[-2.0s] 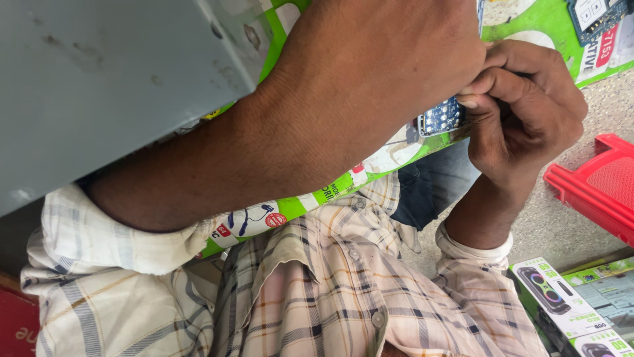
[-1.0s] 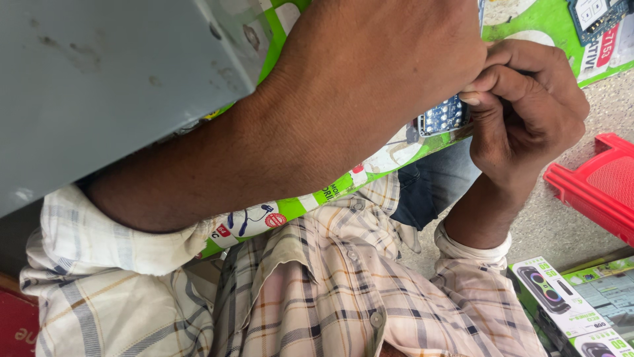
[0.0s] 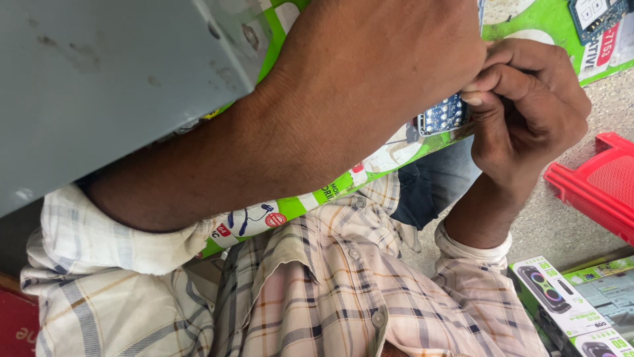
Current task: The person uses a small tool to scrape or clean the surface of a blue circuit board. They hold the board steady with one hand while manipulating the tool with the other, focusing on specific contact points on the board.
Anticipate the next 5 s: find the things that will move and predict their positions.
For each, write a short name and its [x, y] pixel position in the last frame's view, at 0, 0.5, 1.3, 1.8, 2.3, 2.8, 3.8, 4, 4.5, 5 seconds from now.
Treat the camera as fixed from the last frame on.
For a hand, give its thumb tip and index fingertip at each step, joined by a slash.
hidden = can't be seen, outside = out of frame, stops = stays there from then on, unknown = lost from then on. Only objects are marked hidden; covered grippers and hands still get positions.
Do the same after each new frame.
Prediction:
left hand: [406, 35]/[396, 38] [401, 37]/[394, 41] [396, 36]/[389, 40] [397, 37]/[389, 43] [400, 39]/[392, 45] [399, 38]/[388, 47] [403, 38]/[389, 49] stops

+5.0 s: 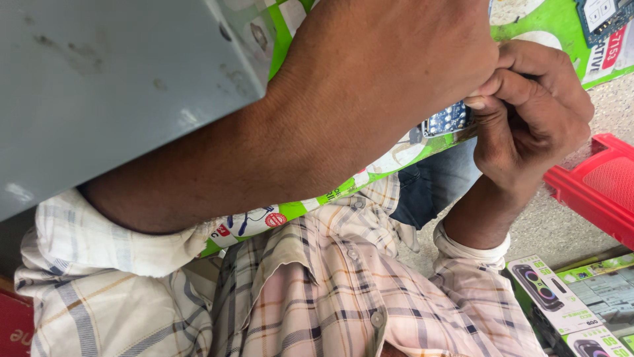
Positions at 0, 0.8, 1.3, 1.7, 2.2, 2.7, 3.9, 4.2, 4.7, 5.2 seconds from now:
left hand: [413, 40]/[396, 50] [408, 41]/[393, 50] [411, 43]/[393, 51] [420, 46]/[393, 56] [438, 59]/[398, 62] [429, 51]/[395, 60] [406, 42]/[393, 58] [405, 40]/[389, 58] [410, 44]/[390, 54] [411, 53]/[395, 60]

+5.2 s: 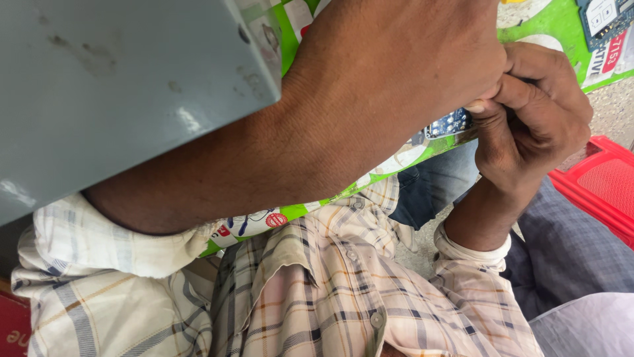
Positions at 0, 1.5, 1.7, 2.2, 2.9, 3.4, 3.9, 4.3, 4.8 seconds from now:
left hand: [419, 49]/[404, 56] [421, 32]/[398, 42] [422, 27]/[399, 33] [434, 34]/[400, 33] [457, 49]/[390, 57] [446, 48]/[402, 55] [452, 51]/[405, 54] stops
right hand: [464, 92]/[482, 71] [477, 78]/[489, 69] [476, 78]/[489, 70] [478, 80]/[491, 70] [464, 87]/[486, 72] stops

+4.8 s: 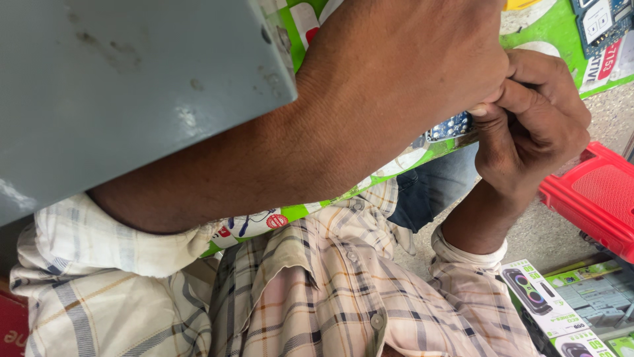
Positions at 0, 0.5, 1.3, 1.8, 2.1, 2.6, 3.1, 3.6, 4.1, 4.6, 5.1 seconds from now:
left hand: [451, 59]/[410, 60] [455, 52]/[408, 61] [449, 55]/[402, 55] [444, 46]/[406, 64] [439, 44]/[405, 63] [449, 46]/[408, 62] [446, 45]/[404, 66] [451, 46]/[407, 66] [431, 46]/[405, 60] [434, 44]/[404, 57] [443, 54]/[399, 67]
right hand: [465, 93]/[486, 74] [476, 85]/[491, 72] [475, 85]/[489, 72] [475, 87]/[489, 73] [476, 86]/[491, 72] [478, 85]/[492, 71] [478, 86]/[492, 70] [477, 85]/[491, 71] [479, 85]/[494, 72] [476, 92]/[491, 79] [464, 92]/[488, 75]

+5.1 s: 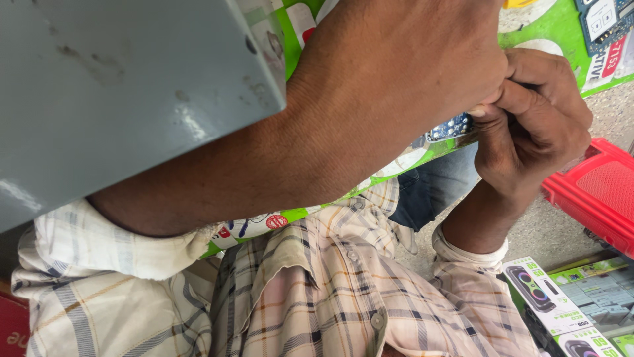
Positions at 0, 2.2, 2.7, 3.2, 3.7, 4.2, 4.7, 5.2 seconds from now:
blue keypad circuit board: [450, 127] [432, 107] [438, 105] [444, 103] [449, 104] hidden hidden hidden
small thin orange tool: hidden hidden [535, 100] [495, 96] [487, 97] hidden hidden hidden
right hand: [461, 91]/[484, 74] [469, 149]/[471, 146] [558, 101]/[561, 96] [509, 81]/[519, 84] [503, 87]/[511, 86] [565, 110]/[561, 86] [569, 103]/[562, 88] [547, 98]/[560, 100]

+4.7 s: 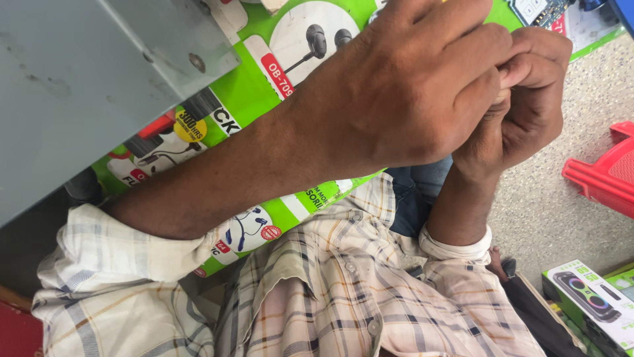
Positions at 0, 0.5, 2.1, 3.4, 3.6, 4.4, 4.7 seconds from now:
right hand: [491, 86]/[494, 73] [482, 84]/[502, 85] [432, 89]/[445, 87] [433, 87]/[443, 79] stops

